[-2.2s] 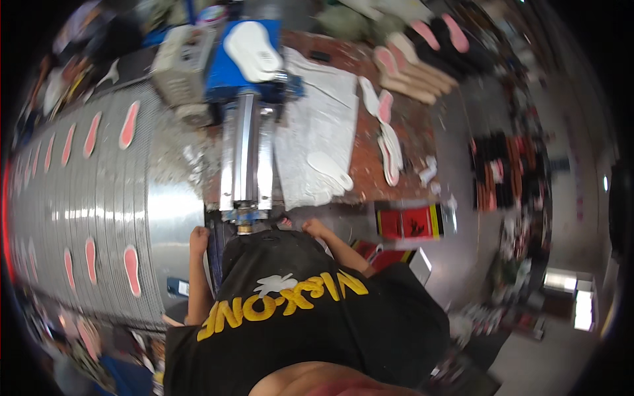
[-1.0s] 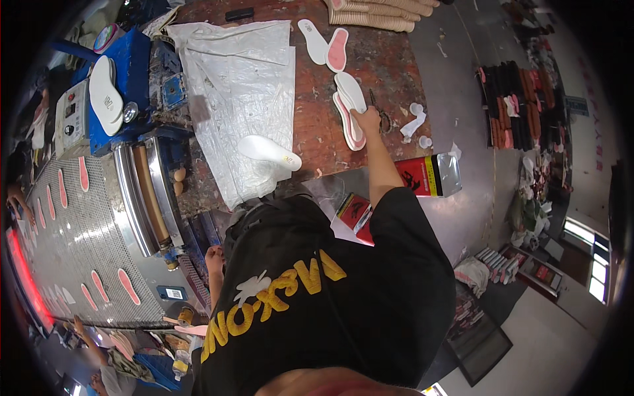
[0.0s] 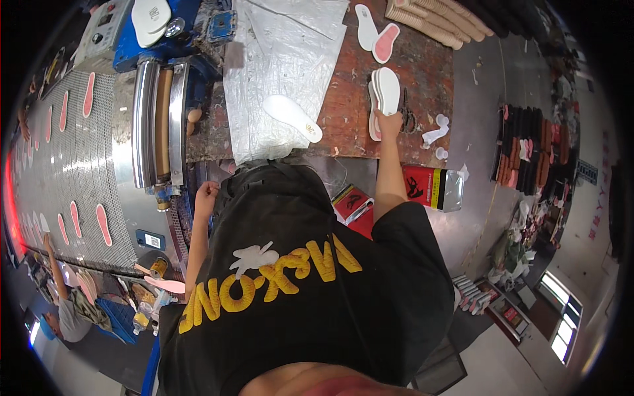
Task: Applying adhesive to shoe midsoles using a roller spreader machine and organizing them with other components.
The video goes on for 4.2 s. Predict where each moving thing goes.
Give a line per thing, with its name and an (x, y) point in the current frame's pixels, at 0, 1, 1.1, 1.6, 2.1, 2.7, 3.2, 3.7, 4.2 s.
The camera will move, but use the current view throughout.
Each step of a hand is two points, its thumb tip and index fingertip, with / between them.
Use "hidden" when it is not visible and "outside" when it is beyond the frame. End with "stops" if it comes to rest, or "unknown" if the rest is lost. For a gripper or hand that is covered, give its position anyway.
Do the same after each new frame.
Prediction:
stack of white midsoles: (386, 92) (298, 103) (293, 99) (295, 100) (300, 96) (300, 113) stops
left hand: (215, 188)/(216, 186) (215, 186)/(215, 185) (214, 187)/(215, 186) (211, 195)/(212, 194) (208, 204)/(208, 203) (149, 274)/(152, 270) (127, 281)/(127, 280) (129, 280)/(126, 278) (104, 271)/(101, 269)
right hand: (371, 109)/(388, 112) (308, 125)/(326, 108) (306, 124)/(321, 106) (303, 123)/(318, 105) (308, 113)/(324, 103) (306, 115)/(310, 97) (281, 147)/(283, 133) (283, 170)/(286, 159) (290, 214)/(292, 206)

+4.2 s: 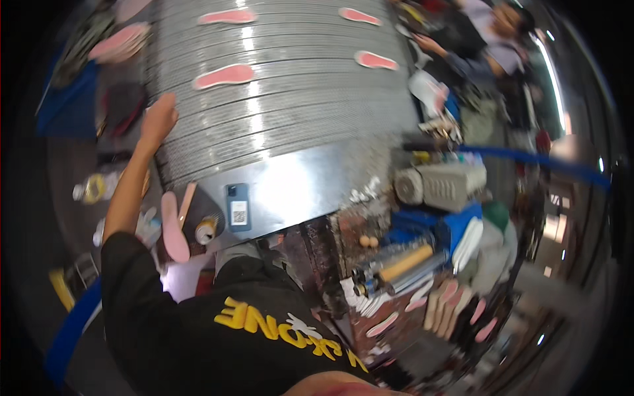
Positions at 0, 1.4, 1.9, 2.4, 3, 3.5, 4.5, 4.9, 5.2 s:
white midsole with pink underside: (470, 243) (469, 246) (430, 290) (408, 248) (374, 137) (347, 104) (390, 93) stops
white midsole with pink underside: hidden hidden hidden hidden hidden hidden (386, 298) (393, 307) (412, 313)
left hand: (172, 105)/(174, 96) (400, 135)/(404, 134) (405, 224)/(416, 219) (400, 237)/(425, 237) (360, 127)/(364, 144) (327, 91)/(331, 97) (339, 191)/(336, 190) (350, 213)/(346, 211) (387, 236)/(394, 225)
right hand: (304, 322)/(305, 318) (458, 259)/(464, 266) (426, 313)/(431, 306) (398, 285)/(398, 279) (318, 301)/(314, 301) (312, 307)/(311, 306) (360, 306)/(370, 308) (370, 307)/(378, 309) (388, 314)/(401, 310)

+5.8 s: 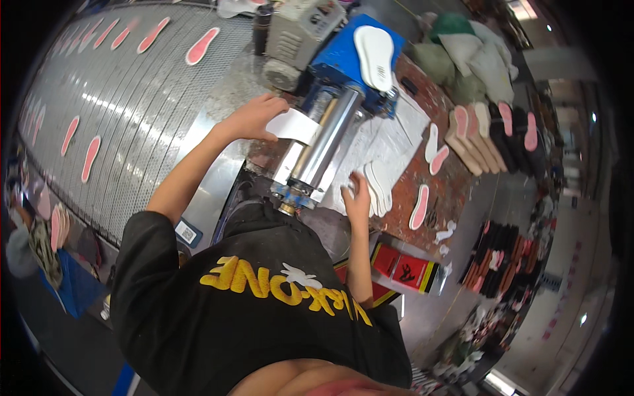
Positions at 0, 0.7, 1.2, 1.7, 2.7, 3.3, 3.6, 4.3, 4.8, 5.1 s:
white midsole with pink underside: (294, 126) (218, 137) (151, 144) (111, 159) stops
white midsole with pink underside: (375, 56) (375, 56) (375, 56) (375, 56) (387, 102) (308, 134) (264, 109) (196, 85) (237, 58) (224, 52)
left hand: (273, 136)/(287, 108) (222, 150)/(227, 130) (159, 144)/(165, 137) (157, 164)/(162, 162) (220, 181)/(220, 172) (275, 137)/(300, 107) (234, 129)/(253, 95) (174, 84)/(183, 89) (212, 61)/(213, 65) (205, 113)/(205, 107)
right hand: (343, 188)/(352, 173) (325, 236)/(321, 232) (334, 233)/(327, 230) (388, 223)/(386, 221) (432, 116)/(435, 107) (345, 157)/(348, 146) (337, 183)/(334, 182) (317, 253)/(315, 256) (327, 253)/(328, 252) (375, 206)/(384, 202)

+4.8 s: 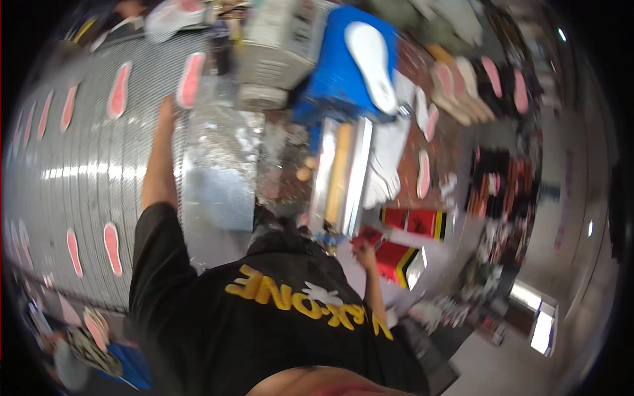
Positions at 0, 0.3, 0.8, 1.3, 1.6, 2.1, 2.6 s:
white midsole with pink underside: (190, 79) (172, 78) stops
white midsole with pink underside: hidden (387, 163) (375, 157) (384, 157) (389, 171) (321, 170) (245, 189)
left hand: (165, 97)/(166, 98) (187, 162)/(182, 153) (233, 246)/(228, 238) (241, 225)/(241, 216) (276, 200)/(274, 179) (301, 191)/(308, 152) (253, 212)/(249, 183)
right hand: (353, 243)/(354, 242) (385, 189)/(391, 182) (376, 175)/(384, 163) (387, 174)/(393, 165) (401, 187)/(410, 168) (361, 193)/(369, 173) (336, 223)/(334, 223)

